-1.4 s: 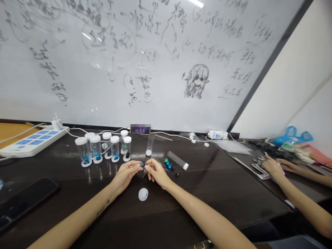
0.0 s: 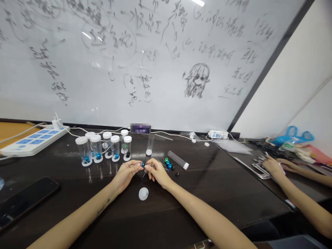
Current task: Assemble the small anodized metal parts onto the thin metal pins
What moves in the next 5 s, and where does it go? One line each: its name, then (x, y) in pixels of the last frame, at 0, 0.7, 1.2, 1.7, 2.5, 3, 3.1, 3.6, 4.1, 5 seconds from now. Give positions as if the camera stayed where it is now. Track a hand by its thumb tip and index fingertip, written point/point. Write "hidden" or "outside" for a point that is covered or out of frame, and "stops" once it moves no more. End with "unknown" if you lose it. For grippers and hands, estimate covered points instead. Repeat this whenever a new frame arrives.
right hand: (146, 166)/(147, 166) (145, 169)/(147, 163) (146, 169)/(146, 163) (146, 167)/(146, 163) (146, 167)/(147, 163) (147, 166)/(146, 164) (147, 166)/(147, 163) (147, 166)/(147, 163) (149, 162)/(147, 162) (150, 161)/(146, 163)

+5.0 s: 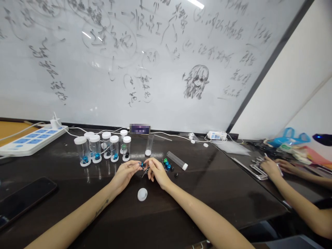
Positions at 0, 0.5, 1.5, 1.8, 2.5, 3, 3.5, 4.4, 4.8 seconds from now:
right hand: (149, 161)/(145, 163) (149, 161)/(146, 167) (148, 162)/(144, 170) (147, 162)/(144, 171) (146, 164)/(144, 172) (147, 163)/(144, 172) (147, 163)/(146, 166) (147, 163)/(144, 172) (147, 163)/(144, 172)

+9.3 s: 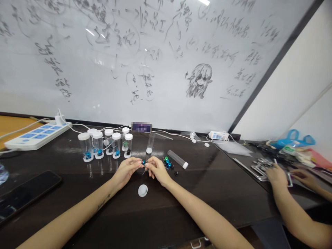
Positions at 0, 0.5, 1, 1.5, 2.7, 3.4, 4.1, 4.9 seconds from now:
right hand: (146, 164)/(148, 164) (147, 163)/(147, 167) (148, 161)/(146, 170) (148, 160)/(146, 171) (146, 166)/(147, 162) (147, 162)/(147, 167) (147, 161)/(146, 168) (146, 166)/(148, 164)

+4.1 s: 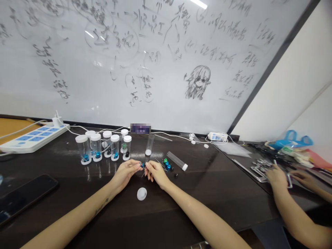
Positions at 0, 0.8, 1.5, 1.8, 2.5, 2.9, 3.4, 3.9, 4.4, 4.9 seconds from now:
right hand: (146, 163)/(145, 171) (145, 168)/(147, 166) (145, 169)/(147, 167) (145, 168)/(146, 168) (145, 167)/(146, 169) (145, 169)/(145, 162) (145, 167)/(145, 165) (145, 168)/(146, 165) (145, 169)/(146, 162) (145, 169)/(147, 160)

